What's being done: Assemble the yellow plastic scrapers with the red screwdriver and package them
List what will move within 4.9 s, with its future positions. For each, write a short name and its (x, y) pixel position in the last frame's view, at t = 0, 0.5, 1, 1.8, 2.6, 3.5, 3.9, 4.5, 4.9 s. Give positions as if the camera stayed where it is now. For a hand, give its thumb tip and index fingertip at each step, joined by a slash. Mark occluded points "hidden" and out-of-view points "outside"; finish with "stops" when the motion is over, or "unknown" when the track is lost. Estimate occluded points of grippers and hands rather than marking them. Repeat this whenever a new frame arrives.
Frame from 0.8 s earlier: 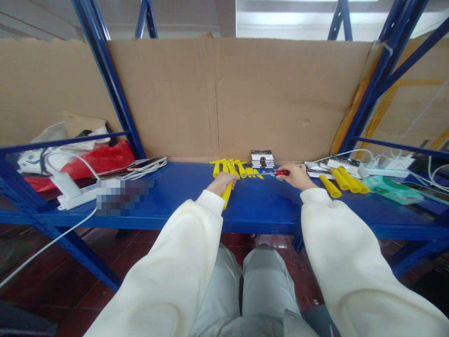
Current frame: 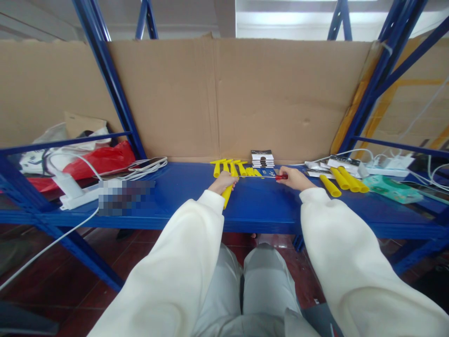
red screwdriver: (279, 177) (277, 177) (277, 175) (276, 172) (278, 170) stops
right hand: (277, 180)/(279, 178) (275, 182)/(278, 178) (275, 178)/(276, 175) (280, 174)/(283, 170) (288, 159)/(292, 170) (289, 159)/(292, 164) stops

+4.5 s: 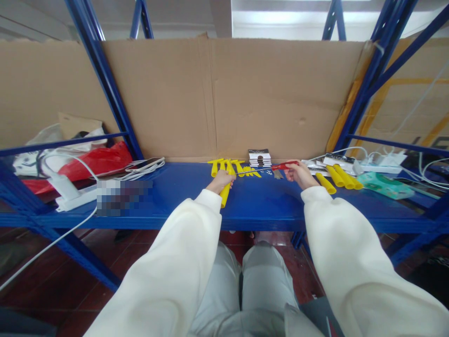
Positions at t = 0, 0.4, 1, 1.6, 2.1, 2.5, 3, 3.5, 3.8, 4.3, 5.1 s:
right hand: (282, 161)/(287, 163) (283, 159)/(288, 165) (281, 161)/(287, 162) (285, 157)/(289, 163) (286, 155)/(288, 164) (286, 154)/(283, 164) (285, 157)/(288, 163) (284, 158)/(287, 162) (287, 157)/(286, 159) stops

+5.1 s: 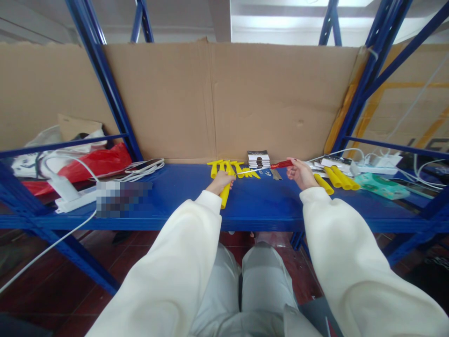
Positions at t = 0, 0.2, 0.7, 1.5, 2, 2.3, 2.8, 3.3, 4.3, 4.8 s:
red screwdriver: (274, 167) (274, 166) (274, 167) (274, 169) (274, 167) (274, 167) (274, 167) (274, 168) (277, 178) (277, 180)
left hand: (235, 179)/(235, 178) (235, 179)/(234, 178) (235, 179)/(235, 178) (235, 179)/(236, 178) (236, 179)/(235, 177) (236, 180)/(235, 177) (235, 179)/(236, 177) (236, 178)/(235, 176) (235, 174)/(235, 171) (243, 174)/(240, 161)
right hand: (287, 156)/(287, 160) (288, 154)/(289, 162) (289, 154)/(294, 166) (287, 155)/(286, 164) (287, 155)/(287, 164) (287, 154)/(289, 166) (288, 155)/(289, 167) (289, 159)/(288, 166) (287, 172)/(287, 176) (287, 177)/(288, 182)

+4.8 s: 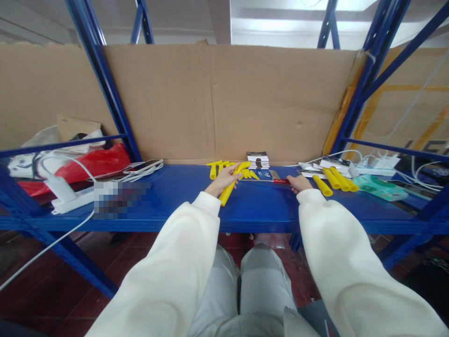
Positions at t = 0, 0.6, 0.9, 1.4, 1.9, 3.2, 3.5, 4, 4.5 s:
red screwdriver: (276, 182) (275, 183) (275, 182) (288, 183) stops
left hand: (242, 175)/(239, 163) (238, 178)/(242, 172) (237, 179)/(242, 172) (238, 180)/(243, 173) (240, 181)/(244, 174) (243, 184)/(248, 178) stops
right hand: (286, 178)/(287, 183) (284, 178)/(285, 183) (286, 178)/(288, 182) (268, 175)/(262, 173) (262, 175)/(259, 174) (259, 179)/(262, 178) (262, 177)/(262, 179) (250, 175)/(251, 176) (250, 175)/(251, 178)

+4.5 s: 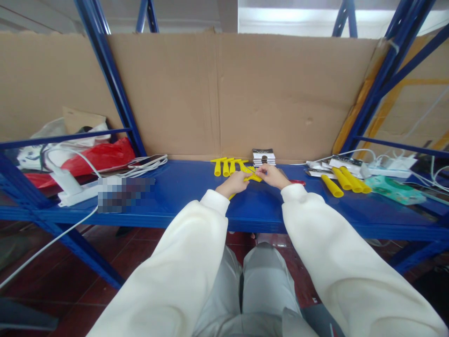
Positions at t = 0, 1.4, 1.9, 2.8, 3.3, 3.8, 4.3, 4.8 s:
left hand: (248, 181)/(254, 175) (247, 182)/(253, 175) (246, 181)/(252, 174) (246, 181)/(252, 171) (250, 187)/(255, 171) (249, 174)/(248, 158) (254, 176)/(249, 161) (253, 179)/(248, 163)
right hand: (255, 172)/(256, 175) (255, 176)/(255, 178) (256, 172)/(259, 170) (255, 172)/(256, 167) (257, 169)/(258, 165) (271, 161)/(270, 162) (278, 175)/(271, 172) (274, 175)/(271, 174)

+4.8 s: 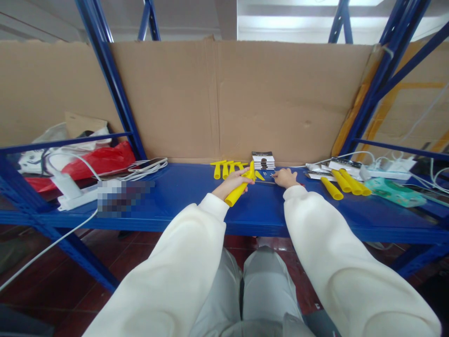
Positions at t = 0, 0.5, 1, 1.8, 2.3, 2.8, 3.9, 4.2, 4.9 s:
right hand: (274, 178)/(270, 177) (276, 178)/(274, 179) (275, 180)/(273, 181) (275, 180)/(271, 180) (273, 178)/(269, 178) (259, 167)/(263, 169) (250, 170)/(256, 173) stops

